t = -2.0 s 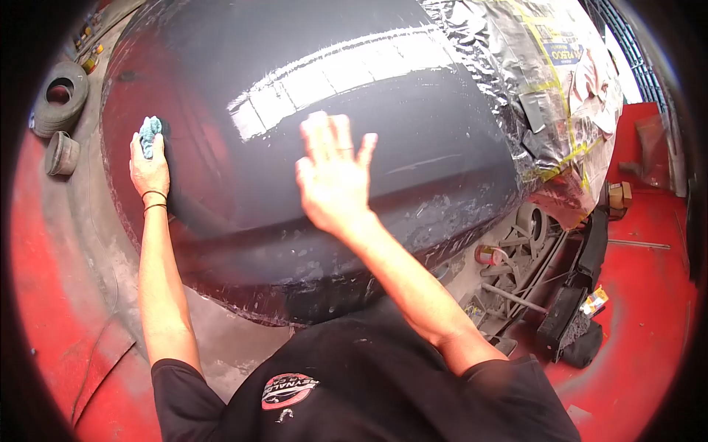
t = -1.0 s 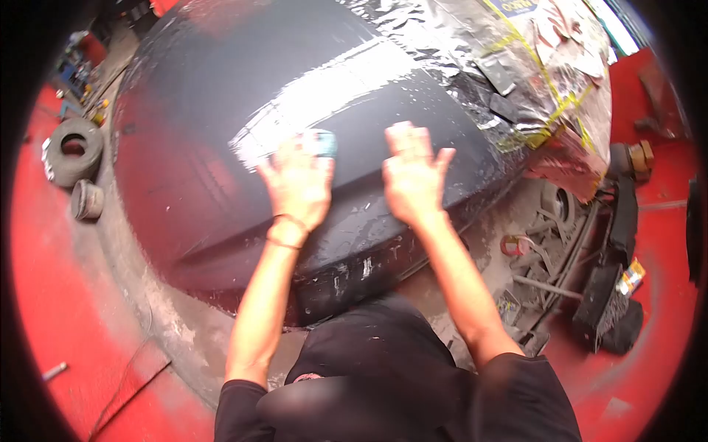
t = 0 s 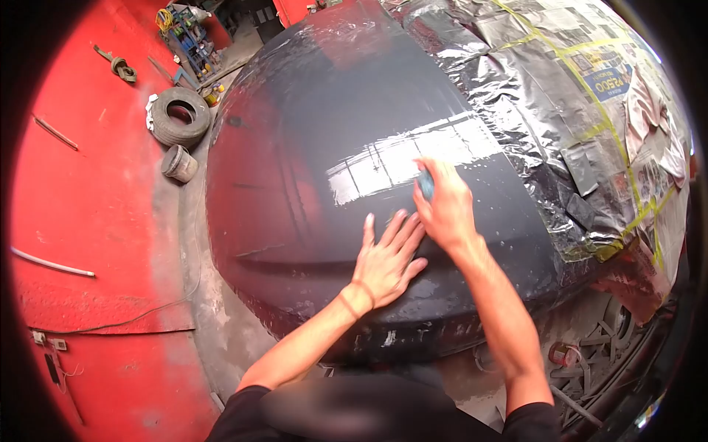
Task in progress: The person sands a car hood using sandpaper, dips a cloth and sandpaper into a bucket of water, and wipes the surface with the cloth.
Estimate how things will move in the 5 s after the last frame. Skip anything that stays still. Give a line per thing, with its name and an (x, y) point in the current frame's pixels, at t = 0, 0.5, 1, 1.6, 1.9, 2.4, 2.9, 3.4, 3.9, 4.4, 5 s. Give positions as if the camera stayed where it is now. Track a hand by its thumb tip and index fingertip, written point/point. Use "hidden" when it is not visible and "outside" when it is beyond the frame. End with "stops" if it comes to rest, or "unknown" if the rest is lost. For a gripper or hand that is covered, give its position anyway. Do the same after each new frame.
light blue cloth: (426, 185) (470, 175) (480, 179) (493, 226) (497, 244) (493, 240) (514, 265) (522, 274) (532, 276) (534, 274) (483, 200)
left hand: (422, 261)/(422, 225) (323, 118)/(324, 101) (269, 100)/(267, 89) (326, 84)/(325, 70) (335, 60)/(331, 52) (372, 79)/(374, 73) (434, 98)/(430, 82) (479, 149)/(480, 132) (496, 185)/(501, 165) (449, 263)/(448, 225) (393, 202)/(388, 173)
right hand: (416, 186)/(418, 162) (462, 178)/(467, 156) (466, 177)/(472, 159) (478, 219)/(488, 199) (480, 236)/(496, 217) (483, 237)/(495, 215) (510, 262)/(521, 248) (522, 268)/(534, 256) (535, 271)/(546, 261) (534, 267)/(544, 258) (473, 204)/(484, 186)

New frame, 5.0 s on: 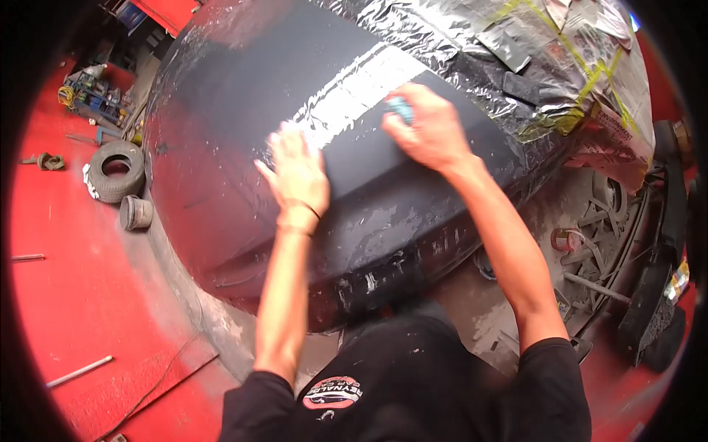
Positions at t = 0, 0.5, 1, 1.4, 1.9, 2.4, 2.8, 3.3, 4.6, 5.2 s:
light blue cloth: (400, 109) (373, 117) (373, 117) (373, 117) (373, 117) (373, 117) (369, 114) (383, 110) (391, 114) (389, 114)
left hand: (313, 149)/(299, 124) (282, 171)/(270, 143) (265, 190)/(248, 165) (237, 181)/(223, 163) (214, 157)/(199, 146) (209, 138)/(197, 127) (223, 108)/(218, 92) (246, 45)/(247, 40) (276, 0)/outside (276, 18)/(281, 4)
right hand: (388, 116)/(393, 94) (453, 238)/(446, 242) (509, 285)/(506, 283) (505, 178)/(502, 177) (478, 273)/(474, 274) (474, 343)/(475, 346) (364, 148)/(359, 111) (376, 136)/(370, 96) (381, 136)/(383, 100) (380, 134)/(381, 97)

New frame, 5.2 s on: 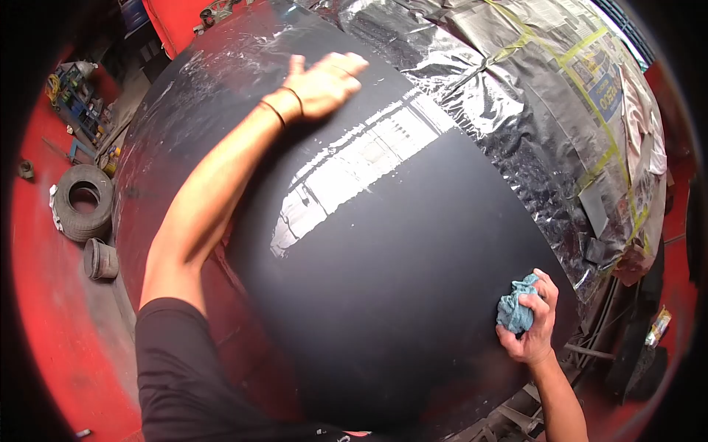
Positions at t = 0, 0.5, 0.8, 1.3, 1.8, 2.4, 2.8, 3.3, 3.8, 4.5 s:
light blue cloth: (517, 307) (516, 303) (519, 312) (501, 243) (543, 271) (535, 292) (538, 293) (548, 296) (546, 341) (546, 341)
olive-brown sandpaper piece: hidden hidden hidden (370, 321) (399, 370) hidden hidden hidden (536, 300) (496, 360)
left hand: (352, 85)/(356, 62) (257, 117)/(259, 93) (351, 269)/(361, 223) (401, 363)/(410, 324) (428, 397)/(433, 365) (341, 369)/(311, 343) (328, 361)/(304, 328) (446, 341)/(462, 301) (528, 335)/(548, 310) (485, 391)/(511, 364)
right hand: (500, 326)/(524, 298) (505, 325)/(521, 294) (506, 322)/(524, 305) (489, 267)/(488, 252) (534, 290)/(545, 273) (535, 308)/(548, 293) (535, 309)/(548, 294) (550, 313)/(563, 299) (547, 354)/(562, 343) (549, 354)/(563, 344)

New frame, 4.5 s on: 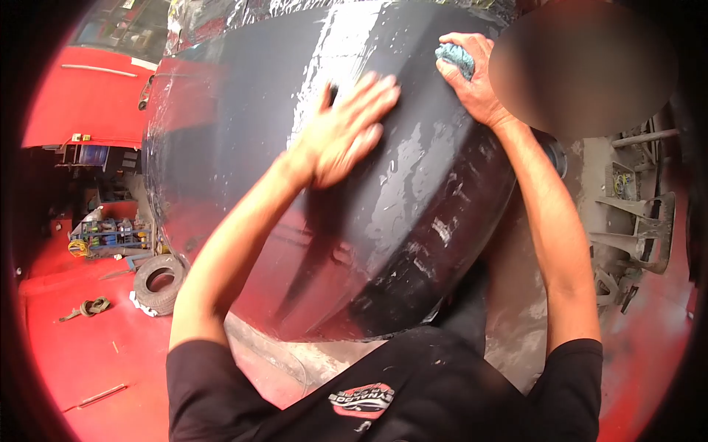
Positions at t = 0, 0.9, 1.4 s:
light blue cloth: (456, 60) (522, 67) (528, 65)
olive-brown sandpaper piece: (335, 95) (442, 10) hidden
left hand: (379, 133)/(393, 94) (485, 43)/(477, 16) (366, 32)/(356, 11)
right hand: (444, 59)/(449, 39) (522, 64)/(511, 47) (529, 62)/(516, 48)

